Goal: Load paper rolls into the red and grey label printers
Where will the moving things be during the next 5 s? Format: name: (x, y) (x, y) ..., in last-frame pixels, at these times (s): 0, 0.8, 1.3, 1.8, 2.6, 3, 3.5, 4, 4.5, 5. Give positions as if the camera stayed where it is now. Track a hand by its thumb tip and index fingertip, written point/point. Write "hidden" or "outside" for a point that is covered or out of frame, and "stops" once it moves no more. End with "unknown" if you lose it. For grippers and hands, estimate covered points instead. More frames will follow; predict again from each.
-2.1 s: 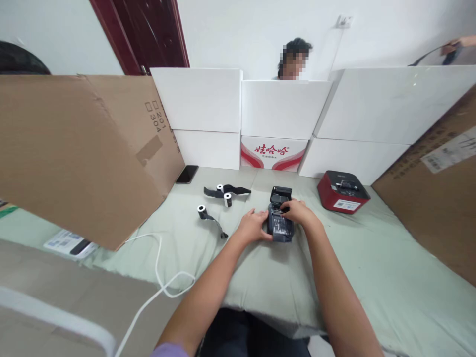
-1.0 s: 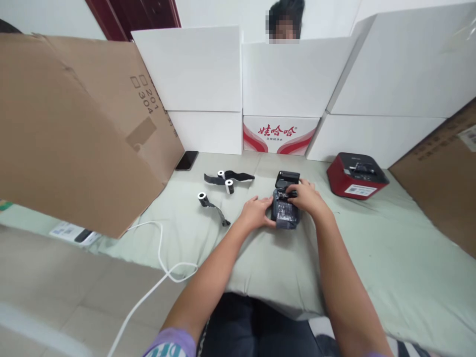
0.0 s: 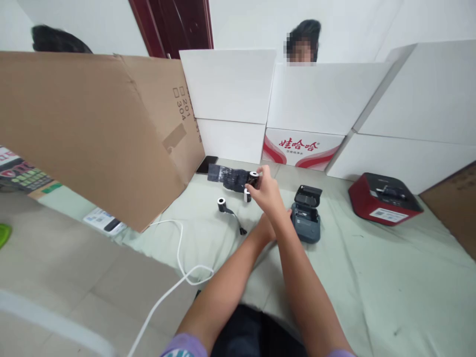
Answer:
grey label printer: (306, 218) (306, 218) (306, 218) (306, 218) (318, 225) (320, 226) (321, 225) (320, 224) (318, 224) (316, 224)
paper roll with black tail: (252, 178) (237, 201) stops
paper roll with black tail: (240, 183) (240, 183) (245, 177) (311, 184) (304, 208) (304, 208) (303, 208) (302, 209) stops
right hand: (248, 185)/(253, 172) (239, 189)/(240, 190) (248, 176)/(242, 173) (321, 187)/(320, 187) (313, 213)/(309, 206) (311, 213)/(309, 206) (305, 210)/(305, 206) (304, 215)/(303, 208) stops

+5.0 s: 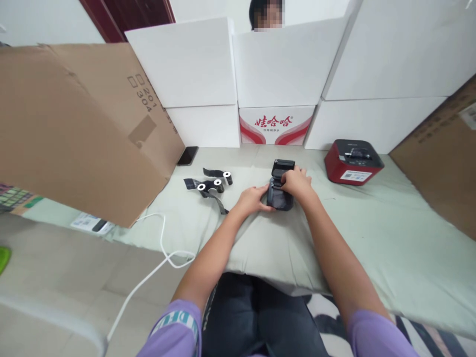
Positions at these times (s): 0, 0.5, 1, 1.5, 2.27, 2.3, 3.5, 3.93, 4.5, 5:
paper roll with black tail: (278, 183) (279, 184) (279, 184) (282, 176) (284, 163) (284, 163) (267, 182) (273, 178) (283, 175) (281, 183)
left hand: (274, 211)/(272, 183) (272, 195)/(276, 185) (276, 195)/(280, 195) (270, 193)/(275, 191) (264, 188)/(268, 182) (262, 187)/(265, 180) (273, 186)/(268, 177) (272, 184)/(267, 176) (264, 180)/(271, 181) (278, 203)/(281, 200)
right hand: (279, 186)/(281, 182) (280, 187)/(281, 182) (279, 188)/(281, 184) (281, 178)/(288, 180) (287, 164)/(286, 159) (286, 165)/(285, 158) (274, 184)/(273, 179) (278, 181)/(280, 176) (286, 179)/(290, 172) (284, 185)/(286, 179)

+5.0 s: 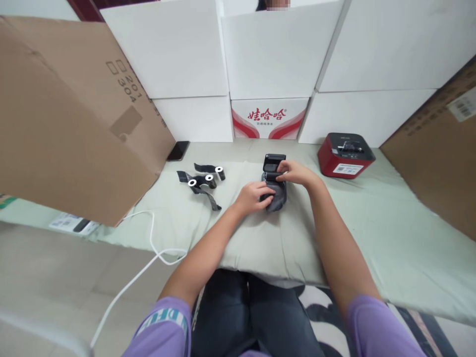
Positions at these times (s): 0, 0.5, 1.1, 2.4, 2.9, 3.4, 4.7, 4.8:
grey label printer: (274, 188) (273, 187) (272, 188) (287, 184) (324, 188) (358, 192) (362, 196) (362, 196)
red label printer: (346, 157) (346, 157) (346, 157) (346, 157) (346, 157) (346, 157) (328, 153) (315, 151)
left hand: (271, 197)/(274, 194) (270, 196)/(275, 193) (259, 182)/(265, 176) (253, 181)/(260, 172) (252, 181)/(259, 173) (251, 182)/(259, 174) (323, 163)/(316, 147) (307, 163)/(300, 147)
right hand: (277, 180)/(279, 174) (276, 172)/(277, 170) (275, 179)/(275, 173) (281, 194)/(291, 180) unknown

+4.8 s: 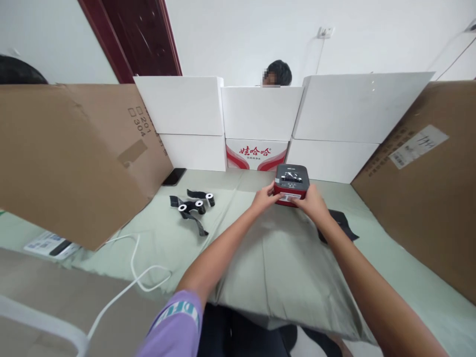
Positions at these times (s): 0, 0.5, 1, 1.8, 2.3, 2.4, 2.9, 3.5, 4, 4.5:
red label printer: (291, 185) (251, 211) (252, 212) stops
paper roll with black tail: (210, 199) (210, 199) (210, 199) (210, 199) (210, 199) (210, 199) (210, 199) (210, 199) (208, 197) (231, 165)
black paper roll: hidden hidden (254, 201) (254, 207) (255, 204) (255, 201) (204, 179) (208, 192) stops
left hand: (285, 196)/(280, 181) (239, 215)/(240, 204) (240, 210)/(241, 195) (247, 201)/(252, 205) (253, 206)/(257, 204) (251, 204)/(255, 200) (205, 181)/(204, 174) (210, 184)/(206, 182) (208, 202)/(212, 197) (234, 168)/(229, 164)
right hand: (289, 199)/(299, 188) (254, 225)/(265, 215) (274, 203)/(269, 206) (275, 202)/(270, 205) (274, 202)/(269, 205) stops

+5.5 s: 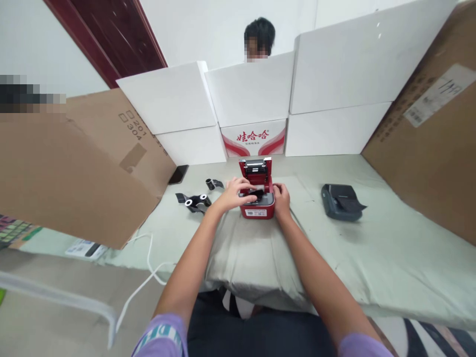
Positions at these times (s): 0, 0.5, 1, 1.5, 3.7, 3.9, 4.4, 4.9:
grey label printer: (341, 201) (341, 201) (341, 201) (341, 201) (251, 196) stops
red label printer: (257, 197) (256, 198) (256, 194) (258, 197) (312, 168) stops
left hand: (256, 193)/(257, 190) (253, 193)/(256, 194) (242, 189)/(240, 174) (241, 191)/(241, 179) (246, 215)/(242, 184) (247, 214)/(244, 189) stops
right hand: (275, 186)/(273, 186) (276, 169)/(275, 163) (267, 185)/(267, 170) (269, 188)/(271, 177) unknown

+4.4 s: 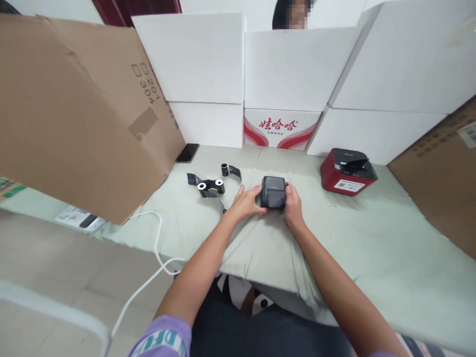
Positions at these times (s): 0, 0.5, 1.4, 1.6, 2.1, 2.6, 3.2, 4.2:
grey label printer: (274, 193) (274, 193) (274, 193) (273, 194) (271, 193) (272, 189) (270, 191) (264, 195)
paper roll with black tail: hidden hidden hidden hidden hidden (274, 183) (274, 182) (247, 162)
right hand: (287, 186)/(283, 181) (297, 188)/(291, 185) (295, 189)/(291, 185) (290, 190)/(287, 183) (292, 188)/(287, 182) (284, 183)/(281, 177) (275, 187)/(276, 184) (239, 157)/(246, 156)

